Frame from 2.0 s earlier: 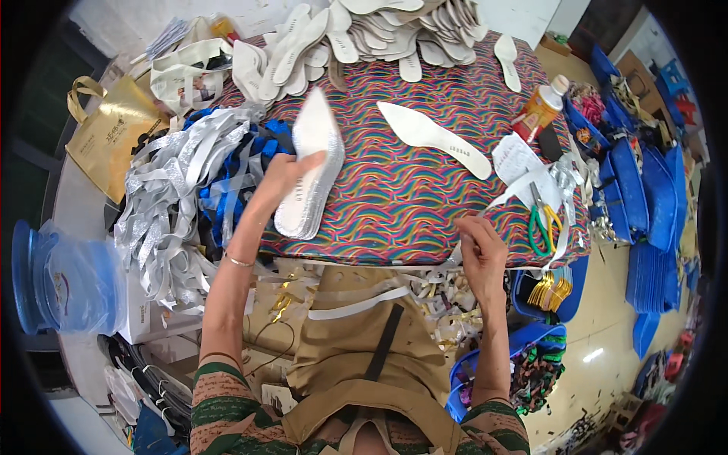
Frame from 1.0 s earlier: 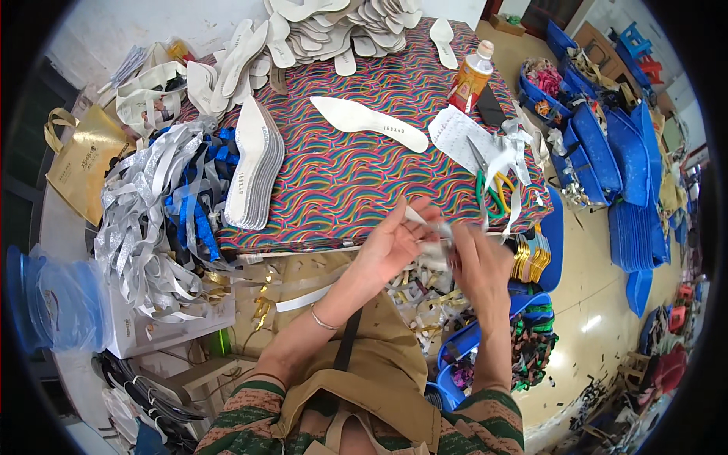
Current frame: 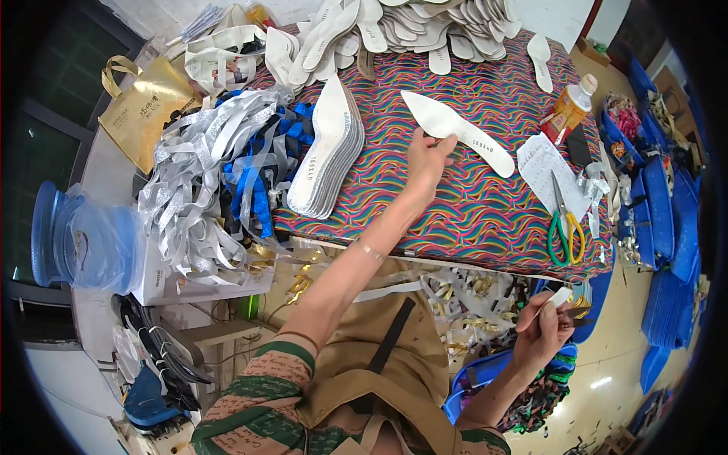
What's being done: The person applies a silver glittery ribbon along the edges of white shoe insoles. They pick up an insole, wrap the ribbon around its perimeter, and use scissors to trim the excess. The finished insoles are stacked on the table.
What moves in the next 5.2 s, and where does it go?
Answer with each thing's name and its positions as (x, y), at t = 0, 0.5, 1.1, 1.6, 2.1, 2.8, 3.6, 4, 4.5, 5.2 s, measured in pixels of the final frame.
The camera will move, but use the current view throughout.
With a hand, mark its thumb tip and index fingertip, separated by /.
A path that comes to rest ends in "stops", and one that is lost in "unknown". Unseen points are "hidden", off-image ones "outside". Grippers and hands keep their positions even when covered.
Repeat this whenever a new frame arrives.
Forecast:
white pointed insole: (455, 129) (466, 126) (442, 275) (410, 289) (409, 291) (409, 275) (417, 239) (431, 262) (439, 272) (380, 232)
silver glittery ribbon: (557, 299) (532, 299) (515, 290) (462, 280) (455, 280) (444, 277) (446, 264) (460, 273) (460, 287) (423, 288)
small dark thread snips: (577, 313) (552, 307) (537, 305) (489, 295) (475, 307) hidden hidden (490, 290) (478, 285) (428, 355)
left hand: (456, 135)/(442, 127) (453, 120)/(445, 117) (459, 265)/(464, 250) (426, 280)/(438, 270) (427, 280)/(435, 273) (432, 251)/(445, 238) (436, 259)/(452, 261) (452, 305)/(460, 292) (449, 316)/(458, 305) (403, 216)/(419, 224)
right hand: (550, 304)/(537, 298) (529, 302)/(518, 296) (517, 294)/(513, 286) (463, 288)/(463, 277) (455, 296)/(455, 282) (438, 298)/(430, 291) (430, 302)/(434, 294) (458, 282)/(460, 277) (451, 284)/(456, 272) (427, 342)/(432, 328)

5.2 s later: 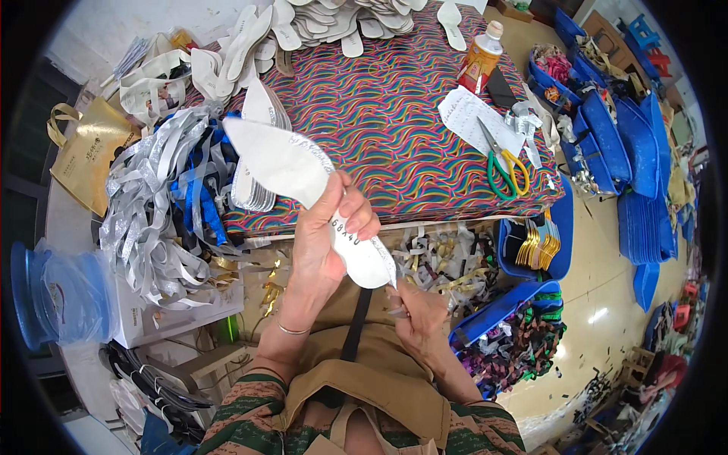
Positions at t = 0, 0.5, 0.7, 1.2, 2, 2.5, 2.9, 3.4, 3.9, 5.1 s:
white pointed insole: (312, 193) (316, 210) (341, 230) (327, 253) (369, 273) (364, 266) (377, 249) (326, 206) (285, 178) (322, 201)
silver glittery ribbon: (370, 241) (362, 220) (382, 226) (396, 286) (405, 238) (386, 265) (405, 240) (405, 247) (432, 169) (446, 147)
small dark thread snips: (398, 311) (419, 282) (421, 280) (428, 274) (439, 264) (416, 280) (425, 258) (413, 284) (544, 184) (396, 198)
left hand: (331, 177)/(347, 180) (371, 232)/(375, 224) (384, 325)/(391, 290) (346, 269)/(345, 262) (384, 247)/(395, 228) (362, 213)/(383, 209) (394, 247)/(408, 227) (348, 208)/(357, 200) (268, 146)/(278, 148) (324, 175)/(329, 173)
right hand: (394, 298)/(393, 282) (394, 274)/(391, 271) (430, 261)/(421, 254) (415, 281)/(399, 254) (394, 263)/(399, 262) (382, 286)/(382, 279) (390, 257)/(396, 257) (411, 281)/(402, 258) (527, 196)/(529, 196) (379, 207)/(381, 198)

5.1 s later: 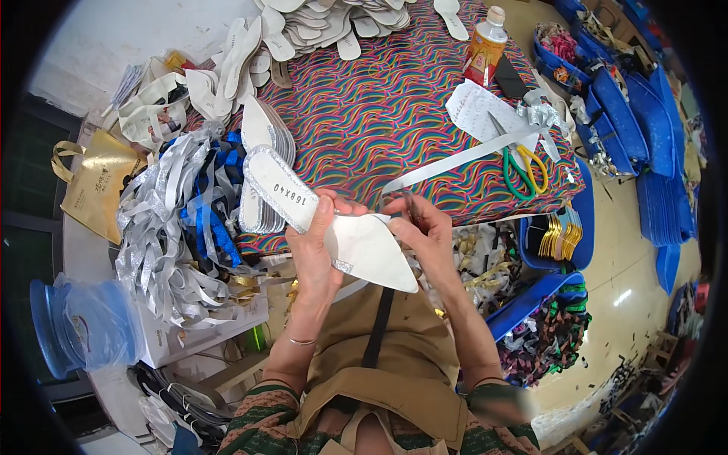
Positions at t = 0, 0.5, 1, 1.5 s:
white pointed insole: (328, 225) (325, 231) (358, 235) (387, 274)
left hand: (327, 199)/(332, 194) (348, 224)/(352, 216) (384, 257)/(387, 231) (404, 284)/(409, 279)
right hand: (389, 224)/(391, 213) (398, 250)/(408, 255) (403, 253)/(408, 256) (408, 208)/(427, 222)

